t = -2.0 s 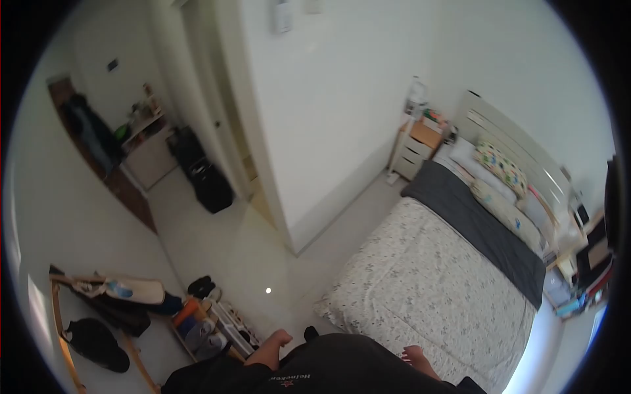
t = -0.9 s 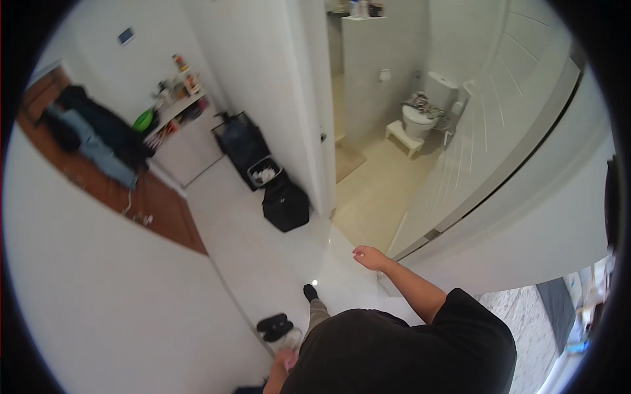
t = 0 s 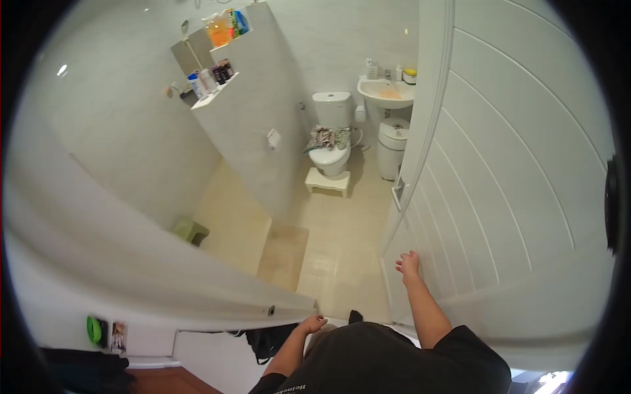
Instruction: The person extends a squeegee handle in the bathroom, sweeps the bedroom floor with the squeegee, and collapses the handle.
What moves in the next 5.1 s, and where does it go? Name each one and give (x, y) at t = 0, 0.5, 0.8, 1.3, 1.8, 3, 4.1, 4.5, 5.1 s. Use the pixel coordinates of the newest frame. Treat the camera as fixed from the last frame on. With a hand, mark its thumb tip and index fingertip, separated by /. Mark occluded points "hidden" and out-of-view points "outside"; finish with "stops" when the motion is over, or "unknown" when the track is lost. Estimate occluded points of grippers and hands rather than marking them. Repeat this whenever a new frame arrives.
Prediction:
long-handled squeegee mop: hidden (423, 115) (423, 115) (423, 115) (423, 115) (435, 117) (440, 107) stops
left hand: (326, 320)/(321, 319) (306, 243)/(305, 248) (312, 208)/(311, 213) (312, 170)/(310, 176) (363, 128)/(362, 132) (430, 90)/(428, 92) (432, 74)/(430, 77) (433, 80)/(431, 80) (433, 79)/(432, 80)
right hand: (402, 255)/(406, 252) (399, 234)/(402, 236) (377, 191)/(377, 194) (410, 113)/(415, 114) (425, 37)/(429, 28) (428, 33)/(434, 30) (422, 23)/(424, 28) (424, 23)/(426, 27) (425, 24)/(430, 28)

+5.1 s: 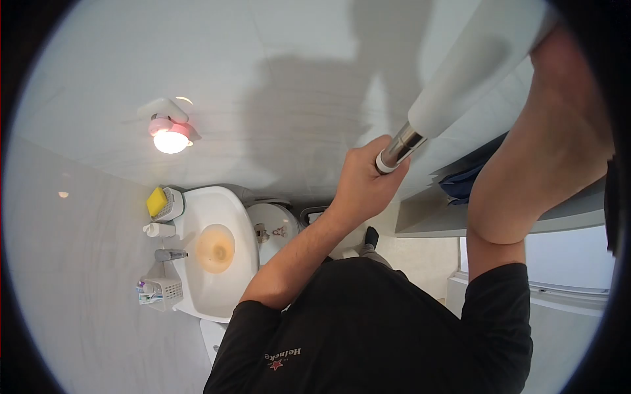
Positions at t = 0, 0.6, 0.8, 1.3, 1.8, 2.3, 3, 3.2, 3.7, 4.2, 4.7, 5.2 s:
long-handled squeegee mop: (391, 157) (365, 169) (367, 177) (362, 174) (373, 168) (353, 198) (349, 217) (355, 208) (370, 185) (378, 193) (363, 209) (383, 201)
left hand: (405, 158)/(395, 162) (381, 169)/(375, 174) (380, 179)/(374, 183) (377, 177)/(372, 180) (386, 171)/(379, 173) (363, 202)/(362, 198) (360, 211)/(356, 209) (360, 211)/(358, 210) (377, 194)/(371, 195) (386, 195)/(376, 198) (363, 203)/(357, 205) (379, 206)/(373, 204)

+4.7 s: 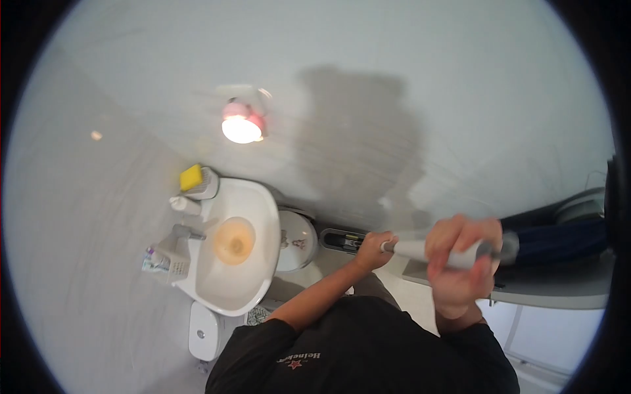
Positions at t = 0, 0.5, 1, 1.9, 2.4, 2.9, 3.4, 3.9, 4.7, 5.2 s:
long-handled squeegee mop: (388, 246) (394, 253) (441, 251) (539, 385) (571, 341) (591, 292) hidden (604, 167) (576, 92) (549, 57)
left hand: (397, 243)/(391, 243) (411, 251)/(408, 247) (442, 247)/(437, 240) (517, 382)/(514, 380) (553, 343)/(551, 339) (577, 299)/(576, 295) (583, 239)/(583, 228) (563, 176)/(557, 173) (509, 140)/(505, 144) (509, 75)/(505, 75)
right hand: (491, 256)/(464, 237) (550, 279)/(537, 240) unknown

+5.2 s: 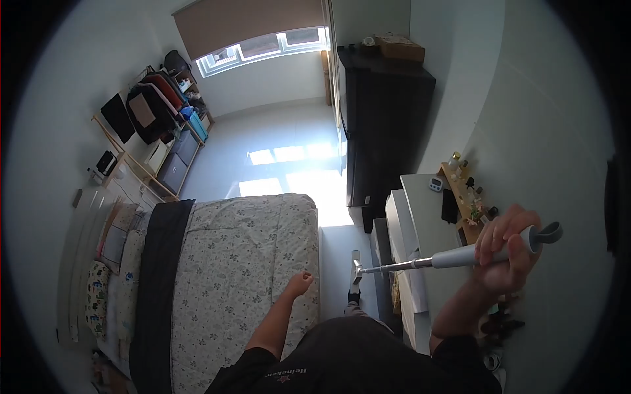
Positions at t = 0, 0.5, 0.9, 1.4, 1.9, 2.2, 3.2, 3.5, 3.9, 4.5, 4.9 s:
long-handled squeegee mop: (404, 266) (334, 81) (300, 58) (248, 68) (191, 105) (206, 132) (233, 138) (213, 143) (201, 149) (184, 151) (208, 136)
left hand: (311, 282)/(308, 280) (285, 264)/(285, 269) (293, 163)/(292, 165) (292, 229)/(289, 234) (218, 165)/(218, 169) (242, 206)/(244, 212) (224, 162)/(226, 168) (225, 166)/(228, 172) (198, 163)/(200, 167) (212, 166)/(216, 170) (225, 136)/(229, 140)
right hand: (516, 235)/(509, 233) (364, 65)/(367, 69) (308, 52)/(310, 48) (258, 50)/(258, 50) (198, 91)/(199, 91) (229, 107)/(231, 107) (260, 103)/(263, 102) (237, 115)/(240, 113) (223, 117)/(227, 114) (201, 129)/(203, 128) (224, 104)/(225, 103)

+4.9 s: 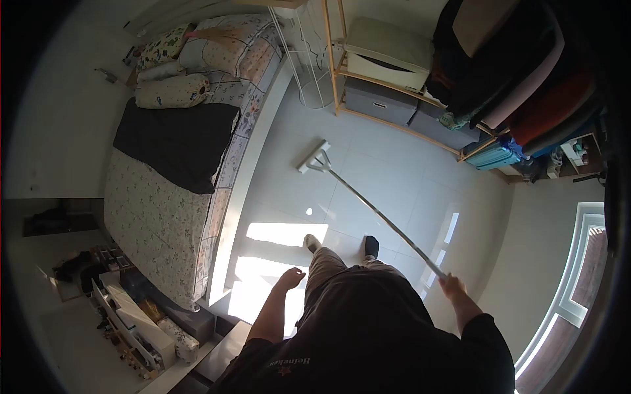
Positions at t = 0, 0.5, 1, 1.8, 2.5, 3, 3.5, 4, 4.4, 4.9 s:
long-handled squeegee mop: (381, 215) (376, 194) (408, 225) (408, 244) (411, 233) (393, 315) (430, 247) (388, 338) (439, 291) (451, 314)
left hand: (303, 273)/(300, 273) (318, 275)/(314, 275) (323, 272)/(318, 271) (337, 273)/(332, 268) (283, 319)/(279, 319) (302, 303)/(301, 302) (301, 301)/(297, 299) (320, 301)/(316, 298) (332, 298)/(328, 294) (372, 326)/(366, 321)
right hand: (439, 280)/(448, 279) (421, 243)/(430, 243) (454, 299)/(458, 297) (424, 326)/(429, 327) (418, 297)/(419, 304) (391, 388)/(396, 390) (420, 298)/(416, 308) outside (412, 352)/(409, 357) (428, 378)/(428, 382)

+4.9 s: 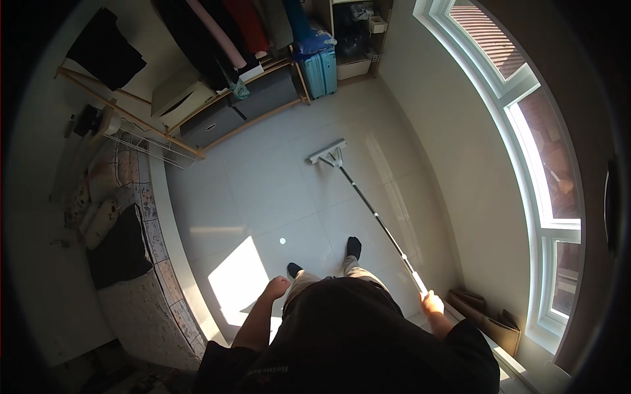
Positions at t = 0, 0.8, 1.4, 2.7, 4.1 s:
long-handled squeegee mop: (377, 217) (384, 144) (410, 230) (348, 197) (197, 266)
left hand: (289, 281)/(285, 281) (299, 277)/(295, 279) (308, 268)/(303, 268) (305, 273)/(301, 273) (270, 366)/(272, 367)
right hand: (419, 295)/(427, 298) (417, 198)/(424, 208) (434, 306)/(438, 312) (403, 261)/(411, 262) (234, 273)/(250, 273)

